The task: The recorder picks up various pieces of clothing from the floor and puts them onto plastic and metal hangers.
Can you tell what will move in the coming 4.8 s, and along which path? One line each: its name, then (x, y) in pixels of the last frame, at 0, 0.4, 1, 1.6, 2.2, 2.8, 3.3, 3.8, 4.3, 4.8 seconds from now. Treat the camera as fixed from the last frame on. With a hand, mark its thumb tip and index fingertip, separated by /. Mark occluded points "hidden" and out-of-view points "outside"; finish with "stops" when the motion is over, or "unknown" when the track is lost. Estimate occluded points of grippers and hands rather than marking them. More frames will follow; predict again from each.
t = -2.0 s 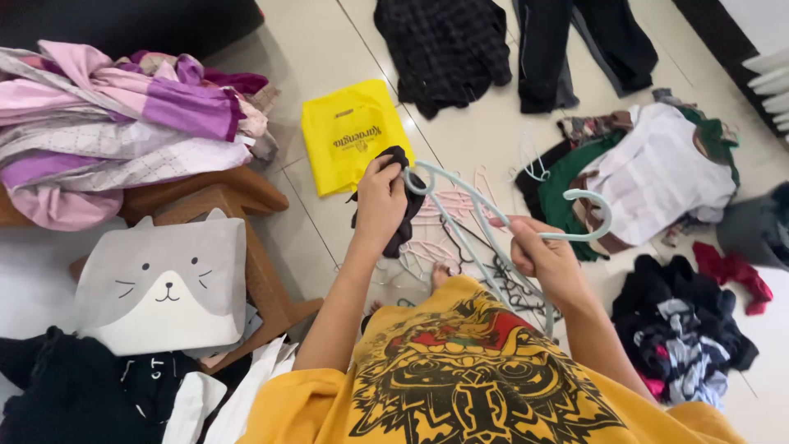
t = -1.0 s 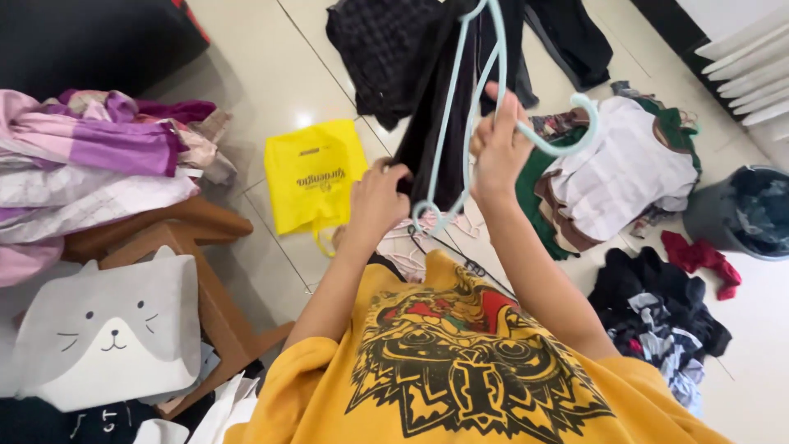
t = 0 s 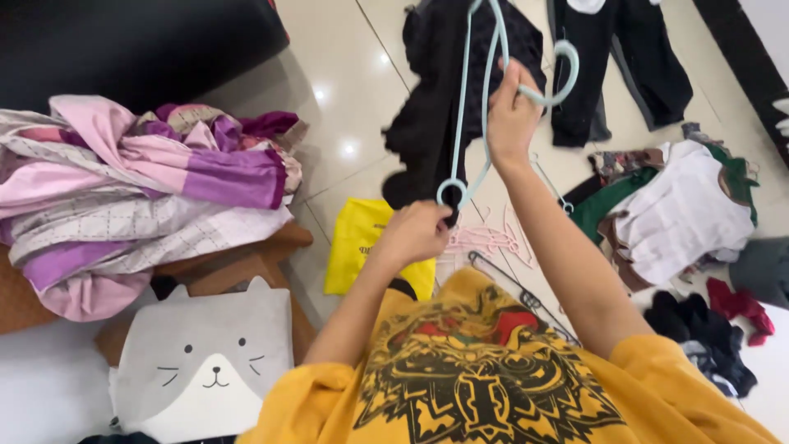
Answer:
black T-shirt: (425, 123) (414, 106) (446, 103) (407, 143) (388, 154) (372, 113) stops
light blue plastic hanger: (483, 99) (477, 74) (480, 14) (446, 90) (379, 87) (357, 18) (357, 18) (357, 18) hidden hidden
left hand: (442, 230)/(449, 215) (440, 194)/(434, 186) (319, 67)/(311, 56) (312, 144)/(308, 135) (321, 127)/(316, 124) (338, 87)/(337, 87) (393, 6)/(398, 7) (505, 152)/(511, 154) (576, 404)/(579, 405) outside
right hand: (513, 66)/(497, 65) (491, 17)/(478, 16) outside (454, 56)/(456, 57) (362, 19)/(364, 25) outside (489, 82)/(488, 80) (475, 299)/(480, 294) outside outside

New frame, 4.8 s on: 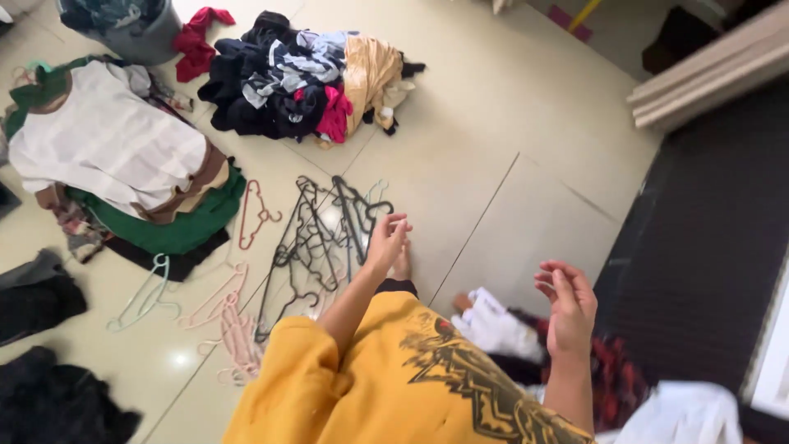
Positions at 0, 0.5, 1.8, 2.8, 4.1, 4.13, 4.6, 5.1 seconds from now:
bright pink garment: (333, 113) (333, 113) (322, 114) (342, 29) (300, 72) (298, 69) (289, 10) outside
left hand: (403, 223)/(404, 217) (372, 109)/(373, 111) (364, 134)/(364, 138) (390, 126)/(373, 135) (356, 190)/(341, 205) (353, 188)/(340, 204) outside (379, 155)/(368, 175)
right hand: (559, 274)/(552, 265) (461, 36)/(453, 37) (336, 109)/(336, 102) outside outside outside (378, 60)/(325, 75) outside

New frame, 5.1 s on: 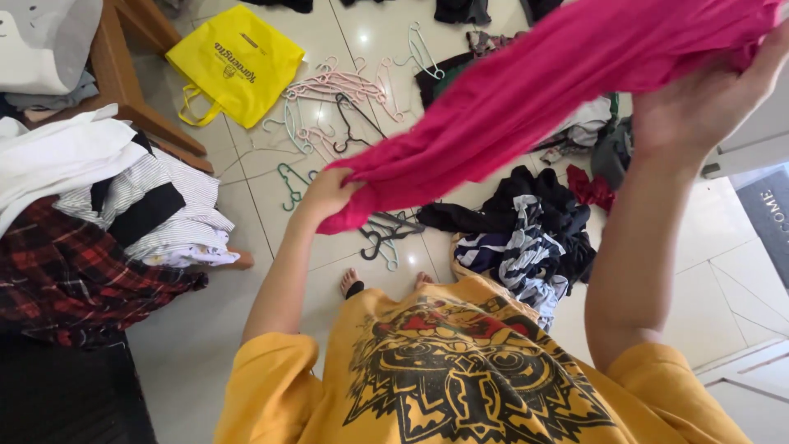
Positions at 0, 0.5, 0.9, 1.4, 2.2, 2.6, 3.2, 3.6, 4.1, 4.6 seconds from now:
bright pink garment: (530, 92) (421, 193) (407, 157) (432, 145) (412, 240) (326, 239) (276, 249) (249, 184) (292, 199) (296, 175)
left hand: (361, 190)/(353, 176) (421, 124)/(432, 125) (245, 100)/(251, 103) (167, 117)/(166, 115) (359, 190)/(380, 192) (326, 246)/(327, 242) (287, 269)/(282, 251) (208, 172)/(193, 173) (269, 191)/(255, 195) (295, 180)/(283, 189)
right hand: (770, 22)/(720, 3) (433, 195)/(433, 153) (590, 81)/(563, 114) (720, 90)/(699, 88) (440, 271)/(428, 250) (334, 255)/(336, 268) (255, 267)/(266, 269) (279, 228)/(281, 233) (310, 217)/(317, 220) (310, 164)/(307, 163)

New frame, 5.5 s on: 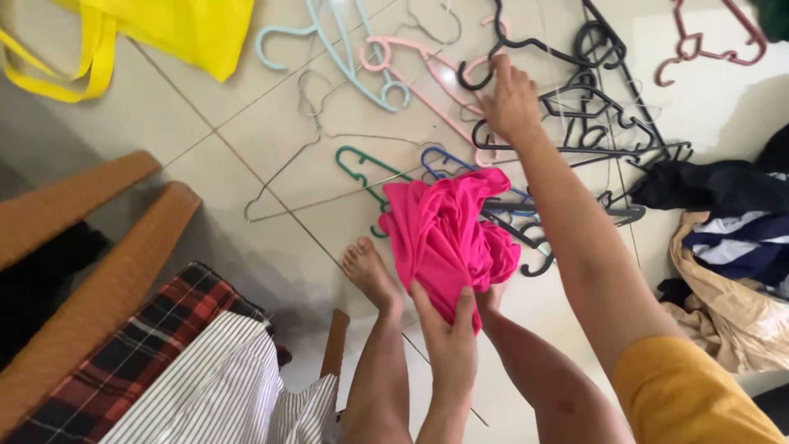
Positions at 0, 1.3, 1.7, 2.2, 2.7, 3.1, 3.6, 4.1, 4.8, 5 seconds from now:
bright pink garment: (450, 234) hidden hidden hidden hidden hidden hidden hidden hidden outside

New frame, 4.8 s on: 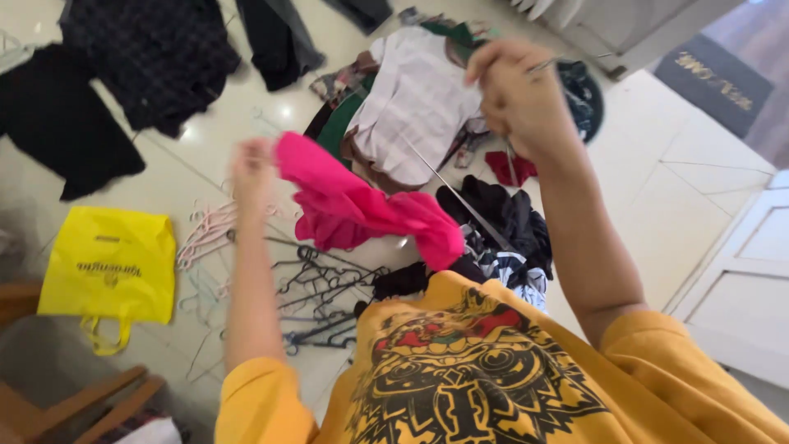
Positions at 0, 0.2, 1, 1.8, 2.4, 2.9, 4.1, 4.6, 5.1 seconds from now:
bright pink garment: (364, 203) (371, 202) (355, 217) (352, 184) (381, 144) (396, 100) (380, 82) (397, 68) (419, 74)
metal wire hanger: (475, 154) (453, 149) (398, 166) (392, 159) (408, 151) (431, 46) (437, 59) (447, 48) (461, 47)
left hand: (265, 142)/(265, 144) (344, 178)/(338, 176) (363, 241)/(358, 236) (351, 199)/(349, 194) (351, 125)/(348, 122) (422, 177)/(400, 145) (373, 167)/(368, 166) (388, 144)/(385, 137) (428, 144)/(432, 134)
right hand: (489, 68)/(477, 76) (459, 116)/(449, 127) (418, 169)/(415, 168) (415, 134)/(415, 140) (425, 151)/(418, 153) (443, 43)/(436, 43) (458, 46)/(450, 44) (473, 34)/(466, 32) (476, 26)/(470, 23)

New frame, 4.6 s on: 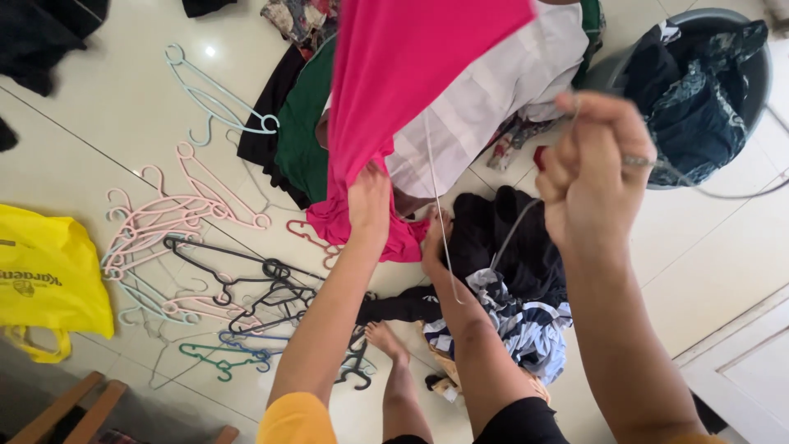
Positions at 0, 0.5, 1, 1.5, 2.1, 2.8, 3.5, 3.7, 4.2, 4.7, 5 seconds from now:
bright pink garment: (388, 92) (433, 131) (454, 136) (416, 120) (426, 103) (433, 222) stops
metal wire hanger: (505, 136) (536, 82) (509, 98) (510, 99) (509, 27) hidden hidden hidden hidden hidden hidden
beige satin garment: (446, 370) (446, 370) (446, 370) (446, 370) (446, 370) (446, 370) (533, 415) (537, 412) (518, 397) (461, 425) outside
left hand: (371, 178)/(369, 163) (433, 257)/(443, 241) (408, 165)/(385, 131) (225, 35)/(240, 47) (331, 161)/(327, 155) (405, 238)/(405, 229) (436, 390)/(434, 379) (447, 384)/(445, 375) (468, 394)/(467, 385) (487, 415)/(479, 413) outside
right hand: (583, 115)/(567, 111) (586, 35)/(575, 30) (532, 57)/(506, 59) (590, 85)/(559, 84) (427, 202)/(425, 197) (519, 219)/(519, 211) (510, 424)/(511, 416) (516, 419)/(518, 409) (511, 406)/(550, 400) outside outside

